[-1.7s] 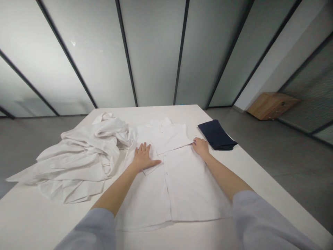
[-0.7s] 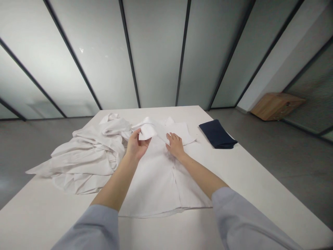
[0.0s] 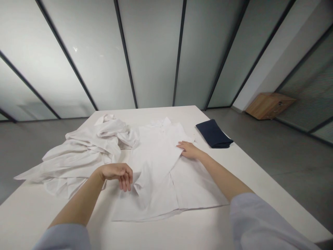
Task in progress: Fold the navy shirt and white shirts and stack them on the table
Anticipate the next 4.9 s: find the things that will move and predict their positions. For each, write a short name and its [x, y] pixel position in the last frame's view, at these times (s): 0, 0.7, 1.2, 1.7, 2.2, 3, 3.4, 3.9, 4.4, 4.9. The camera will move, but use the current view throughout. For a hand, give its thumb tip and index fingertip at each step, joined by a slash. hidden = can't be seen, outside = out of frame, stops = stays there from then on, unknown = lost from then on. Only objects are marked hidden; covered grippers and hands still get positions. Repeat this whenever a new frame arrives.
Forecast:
white button-up shirt: [166, 168] [166, 163] [167, 159] [167, 161] [165, 160] [164, 164] [165, 163] stops
left hand: [128, 175]/[130, 181] [161, 158]/[157, 148] [159, 154]/[156, 145] [155, 152]/[152, 144] [135, 133]/[130, 127] [164, 155]/[163, 153] [163, 154]/[164, 149] [150, 147]/[151, 138] [136, 141]/[137, 135] [134, 141]/[137, 137]
right hand: [182, 151]/[176, 146] [173, 148]/[175, 141] [174, 146]/[175, 141] [176, 148]/[176, 143] [176, 148]/[176, 143] [156, 136]/[156, 129] [173, 132]/[170, 127] [183, 143]/[183, 135] [184, 134]/[183, 131] [207, 158]/[206, 149]

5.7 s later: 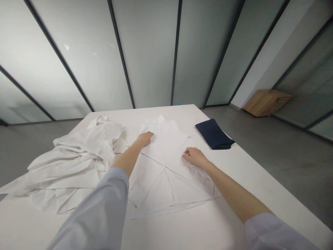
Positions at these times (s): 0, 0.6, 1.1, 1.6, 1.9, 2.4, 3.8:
left hand: [148, 138]/[154, 135] [148, 131]/[149, 130] [155, 141]/[150, 134] [152, 143]/[148, 138] [147, 131]/[147, 126] [138, 124]/[136, 123] [139, 125]/[139, 124]
right hand: [184, 155]/[185, 156] [188, 155]/[184, 153] [176, 155]/[175, 148] [173, 159]/[174, 153] [174, 150]/[175, 149] [179, 149]/[177, 147] [179, 151]/[179, 145]

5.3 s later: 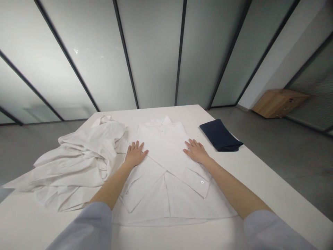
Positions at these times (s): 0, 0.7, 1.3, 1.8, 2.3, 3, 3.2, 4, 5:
white button-up shirt: [166, 171] [167, 174] [168, 176] [168, 179] [170, 185] stops

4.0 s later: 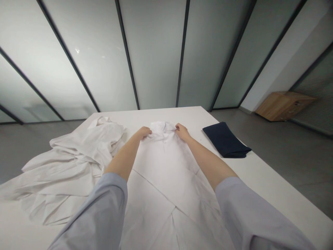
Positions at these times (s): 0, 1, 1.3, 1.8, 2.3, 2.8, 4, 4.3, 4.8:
left hand: [151, 134]/[151, 133] [162, 145]/[159, 138] [162, 148]/[157, 141] [159, 147]/[156, 144] [156, 145]/[152, 138] [155, 145]/[155, 141] [160, 147]/[156, 140] [157, 146]/[154, 139] [162, 154]/[154, 145]
right hand: [177, 130]/[174, 129] [168, 144]/[169, 137] [170, 146]/[172, 139] [173, 146]/[174, 143] [174, 146]/[174, 142] [172, 147]/[172, 140] [170, 148]/[170, 143] [171, 146]/[171, 140] [168, 156]/[173, 145]

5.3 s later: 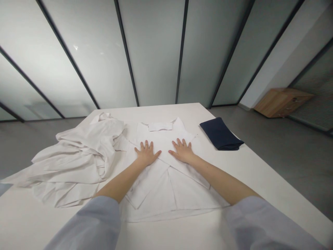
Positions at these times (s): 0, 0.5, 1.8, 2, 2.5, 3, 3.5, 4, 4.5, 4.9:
white button-up shirt: [166, 167] [164, 151] [163, 149] [163, 149] [164, 149] [163, 149] [165, 146] [163, 132] [165, 142] [167, 150]
left hand: [160, 151]/[152, 143] [159, 140]/[151, 133] [141, 147]/[140, 142] [140, 146]/[138, 141] [137, 146]/[127, 140] unknown

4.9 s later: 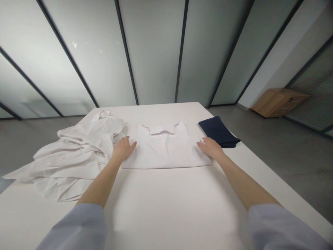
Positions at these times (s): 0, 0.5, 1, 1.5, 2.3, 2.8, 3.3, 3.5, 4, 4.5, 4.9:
white button-up shirt: [166, 147] [166, 148] [165, 147] [165, 148] [165, 143] [163, 140] stops
left hand: [136, 144]/[130, 140] [134, 145]/[133, 143] [128, 142]/[129, 141] [131, 149]/[134, 147] [128, 131]/[131, 131] [131, 126]/[131, 125] [135, 129]/[134, 126] [136, 128]/[135, 129] [138, 132]/[134, 127] [157, 138]/[152, 131] [157, 139]/[149, 131]
right hand: [197, 144]/[200, 142] [198, 145]/[198, 144] [203, 143]/[199, 140] [200, 146]/[194, 144] [200, 125]/[198, 126] [191, 122]/[191, 121] [191, 125]/[191, 121] [193, 124]/[191, 121] [186, 129]/[189, 125] [168, 137]/[173, 131] [169, 137]/[172, 130]

